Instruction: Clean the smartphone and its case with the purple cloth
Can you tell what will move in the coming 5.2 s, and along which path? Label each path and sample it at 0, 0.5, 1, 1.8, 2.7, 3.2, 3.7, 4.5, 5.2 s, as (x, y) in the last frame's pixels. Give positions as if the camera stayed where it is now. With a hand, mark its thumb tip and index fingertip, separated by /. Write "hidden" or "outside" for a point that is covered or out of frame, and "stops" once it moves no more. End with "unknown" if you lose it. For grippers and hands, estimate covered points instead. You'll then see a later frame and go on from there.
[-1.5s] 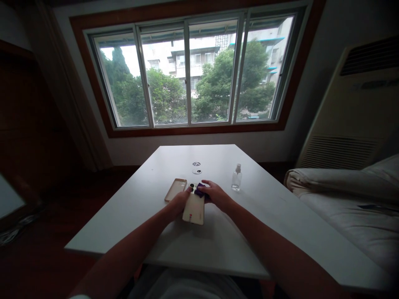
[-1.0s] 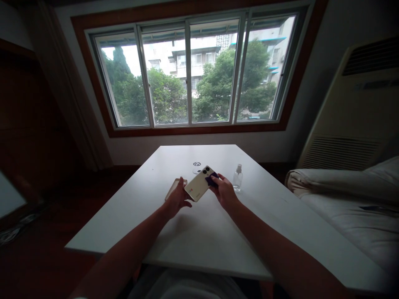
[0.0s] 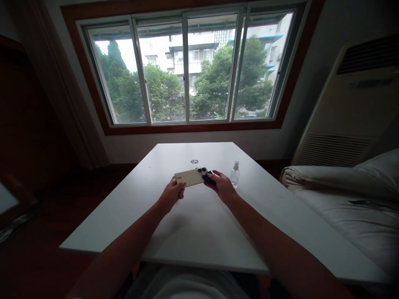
cream smartphone: (191, 178) (181, 182) (183, 185) (187, 191) (188, 192) (188, 192) (185, 190) stops
purple cloth: (208, 179) (195, 190) (197, 186) (196, 196) (196, 197) (195, 196) (196, 197) (197, 200) (200, 196)
right hand: (209, 174)/(213, 171) (192, 185)/(199, 179) (196, 182)/(199, 178) (190, 190)/(196, 182) (192, 195)/(192, 186) (192, 191)/(194, 187) (197, 195)/(189, 185) (193, 198)/(192, 184) (198, 192)/(192, 186)

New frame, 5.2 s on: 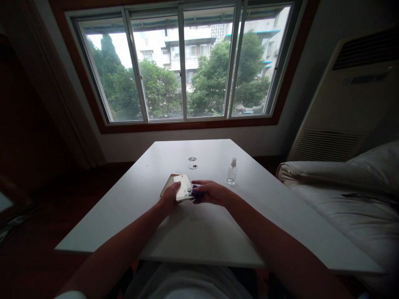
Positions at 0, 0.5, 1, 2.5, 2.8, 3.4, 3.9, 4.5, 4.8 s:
cream smartphone: (183, 187) (183, 188) (186, 189) (191, 191) (194, 178) (188, 179) (182, 175) (183, 179) (184, 183)
purple cloth: (197, 194) (197, 195) (197, 194) (203, 179) (209, 173) (203, 179) (196, 188) stops
left hand: (182, 182)/(185, 184) (182, 182)/(185, 181) (185, 184)/(188, 185) (186, 179)/(193, 186) (188, 182)/(191, 183) (190, 186)/(193, 191) (177, 176)/(180, 179) (179, 176)/(181, 183) unknown
right hand: (196, 190)/(190, 183) (194, 191)/(188, 183) (193, 189)/(191, 182) (201, 174)/(204, 169) (209, 168)/(214, 165) (205, 173)/(210, 170) (192, 183)/(199, 173) (196, 178)/(203, 171) (193, 181)/(199, 172)

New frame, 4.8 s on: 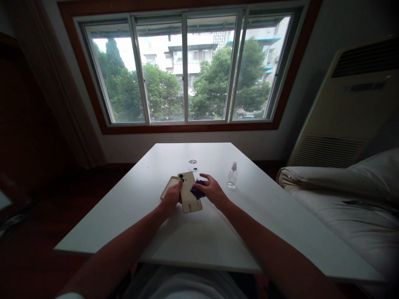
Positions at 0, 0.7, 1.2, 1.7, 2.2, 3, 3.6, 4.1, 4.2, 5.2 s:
cream smartphone: (185, 186) (187, 195) (192, 195) (189, 191) (189, 192) (188, 197) stops
purple cloth: (199, 189) (193, 194) (196, 191) (194, 193) (198, 185) (193, 184) stops
right hand: (194, 184)/(200, 175) (189, 190)/(193, 186) (193, 186)/(196, 186) (193, 190)/(192, 187) (196, 187)/(194, 184) (197, 188)/(189, 179) (194, 192)/(186, 185) (197, 189)/(189, 181) (196, 192)/(186, 185) (197, 192)/(187, 184)

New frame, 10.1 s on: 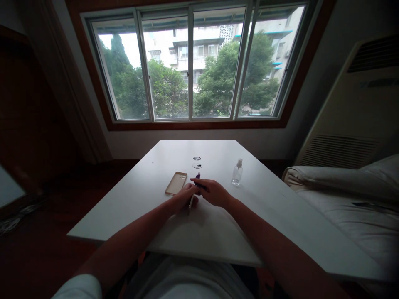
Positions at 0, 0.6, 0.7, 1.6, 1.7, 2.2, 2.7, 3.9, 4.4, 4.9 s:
purple cloth: (198, 179) (198, 180) (198, 180) (200, 180) (200, 180) (200, 180) (198, 181) (201, 174) stops
right hand: (201, 189)/(192, 179) (201, 190)/(192, 180) (202, 189)/(192, 179) (202, 187)/(194, 176) (202, 188)/(194, 176) (202, 187)/(194, 176) (200, 190)/(191, 177) (205, 176)/(203, 171) stops

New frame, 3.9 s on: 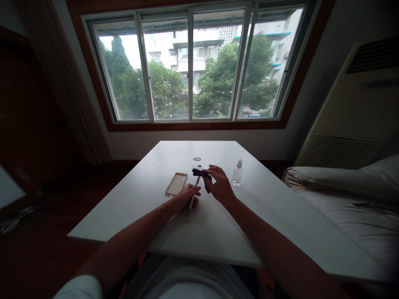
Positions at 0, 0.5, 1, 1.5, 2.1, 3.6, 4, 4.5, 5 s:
right hand: (205, 176)/(203, 171) (207, 173)/(207, 171) (207, 175)/(206, 172) (204, 183)/(196, 178) (202, 177)/(199, 173) (200, 182)/(195, 176) (201, 180)/(196, 175) (204, 174)/(200, 173) (203, 177)/(200, 169)

